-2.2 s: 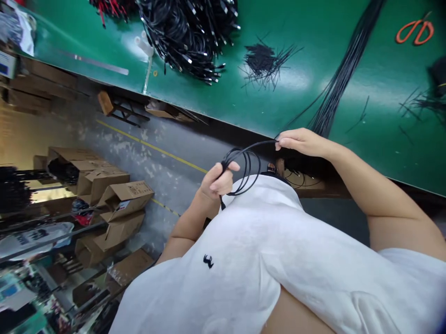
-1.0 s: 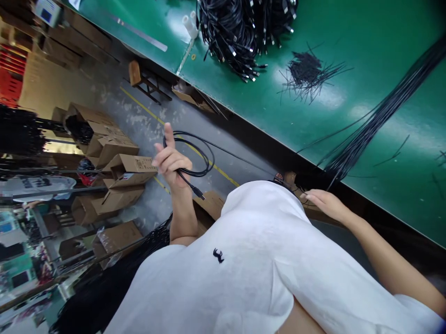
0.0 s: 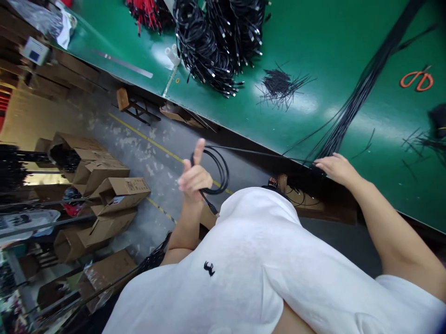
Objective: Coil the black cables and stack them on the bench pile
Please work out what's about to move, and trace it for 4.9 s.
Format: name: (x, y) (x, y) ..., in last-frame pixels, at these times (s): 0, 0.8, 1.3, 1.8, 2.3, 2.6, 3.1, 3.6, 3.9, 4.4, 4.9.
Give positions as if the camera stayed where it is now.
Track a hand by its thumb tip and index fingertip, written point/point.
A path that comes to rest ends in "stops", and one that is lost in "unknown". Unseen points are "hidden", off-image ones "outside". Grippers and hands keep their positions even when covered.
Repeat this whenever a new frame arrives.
black cable: (211, 171) (251, 182) (232, 159) (251, 172) (213, 166) (221, 165) (248, 180) (251, 175) (241, 160) (248, 175) (244, 166)
left hand: (191, 154)/(202, 144) (235, 164)/(249, 173) (249, 158)/(252, 165) (247, 157)/(251, 165) (188, 145)/(203, 137) (237, 165)/(241, 169) (251, 183)/(257, 188) (251, 180)/(251, 186) (235, 154)/(241, 164) (235, 161)/(240, 179) (239, 165)/(240, 170)
right hand: (309, 168)/(310, 172) (295, 157)/(291, 160) (286, 190)/(288, 194) (299, 157)/(299, 163) (285, 177)/(285, 180) (276, 190)/(281, 191) (279, 180)/(273, 171) (250, 165)/(250, 168) (246, 163)/(249, 166) (248, 159)/(242, 157) (247, 153)/(250, 156)

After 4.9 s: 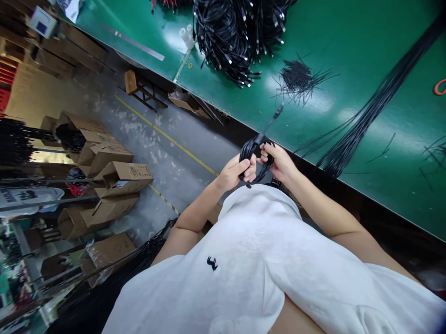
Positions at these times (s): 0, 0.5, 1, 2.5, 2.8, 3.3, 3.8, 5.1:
black cable: (256, 160) (245, 150) (251, 159) (258, 130) (256, 116) (263, 112) (253, 122) (269, 122)
black twist tie: hidden hidden hidden hidden hidden hidden (322, 92) (273, 125)
left hand: (252, 157)/(251, 162) (237, 155)/(241, 164) (242, 150)/(244, 163) (248, 116)/(251, 128) (250, 103)/(251, 118) (256, 98)/(256, 119) (247, 112)/(246, 128) (275, 120)/(271, 132)
right hand: (259, 146)/(261, 150) (255, 147)/(252, 156) (252, 151)/(250, 143) (261, 117)/(255, 121) (262, 114)/(262, 124) (274, 99)/(269, 117) (320, 88)/(329, 89) (272, 126)/(273, 130)

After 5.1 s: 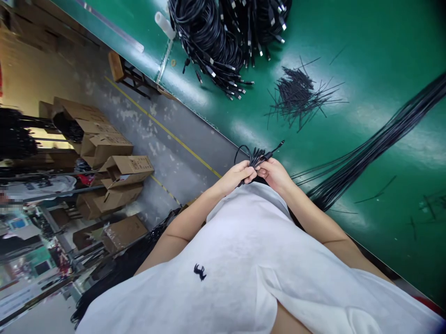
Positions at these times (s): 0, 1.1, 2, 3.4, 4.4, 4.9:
black cable: (253, 160) (228, 164) (231, 177) (241, 137) (252, 136) (255, 123)
left hand: (257, 166)/(255, 170) (236, 171)/(242, 168) (241, 172)/(238, 172) (241, 156)/(245, 150) (256, 145)/(261, 144) unknown
right hand: (256, 165)/(258, 166) (238, 173)/(236, 173) (240, 170)/(246, 171) (245, 148)/(250, 149) (255, 144)/(254, 147) (258, 126)/(263, 136)

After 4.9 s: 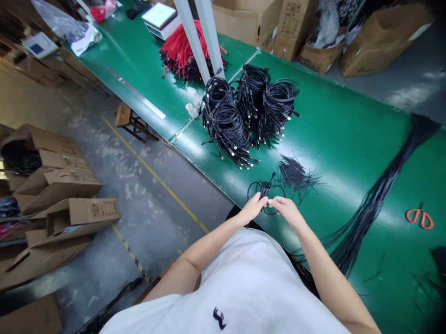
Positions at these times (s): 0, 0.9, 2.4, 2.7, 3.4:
black cable: (266, 195) (226, 106) (229, 117) stops
black cable: hidden hidden (283, 251) (314, 295) (234, 263)
right hand: (268, 197)/(270, 204) (245, 101)/(240, 108) (274, 252)/(268, 263) unknown

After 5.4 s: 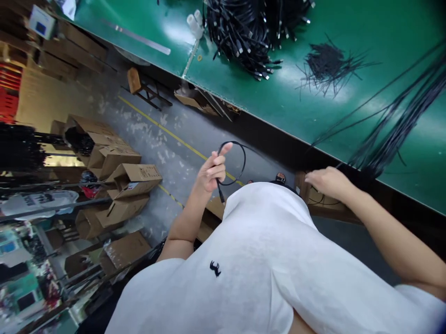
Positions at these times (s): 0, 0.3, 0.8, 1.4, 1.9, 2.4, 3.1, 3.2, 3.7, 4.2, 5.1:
black cable: (232, 163) (265, 174) (255, 170) (272, 180) (268, 169) (234, 157) (261, 177) (263, 179) (234, 168) (276, 181) (266, 177)
left hand: (217, 147)/(227, 148) (273, 170)/(267, 178) (242, 153)/(248, 164) (266, 177)/(266, 188) (277, 168)/(276, 172) (227, 146)/(235, 140) (268, 181)/(271, 186) (272, 184)/(275, 190) (229, 168)/(238, 146) (275, 192)/(280, 196) (277, 193)/(278, 192)

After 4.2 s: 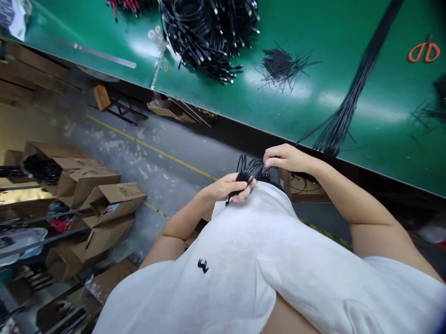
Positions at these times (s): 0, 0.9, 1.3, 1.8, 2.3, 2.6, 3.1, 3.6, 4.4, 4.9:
black cable: (249, 173) (242, 172) (243, 191) (228, 191) (226, 189) (228, 169) (248, 136) (248, 118) (243, 132) (218, 144)
black twist tie: hidden hidden hidden hidden hidden hidden hidden (302, 70) (242, 131) hidden
left hand: (246, 182)/(254, 186) (252, 184)/(255, 185) (246, 199)/(251, 207) (225, 192)/(230, 196) (227, 192)/(228, 197) (231, 167)/(237, 175) (246, 140)/(245, 154) (240, 110)/(242, 128) (242, 125)/(243, 131) (230, 147)/(235, 143)
right hand: (265, 161)/(269, 166) (255, 181)/(264, 179) (245, 182)/(243, 183) (233, 188)/(234, 185) (228, 192)/(228, 186) (237, 166)/(229, 167) (269, 110)/(268, 116) (305, 67)/(301, 72) (244, 131)/(244, 136) (230, 149)/(231, 150)

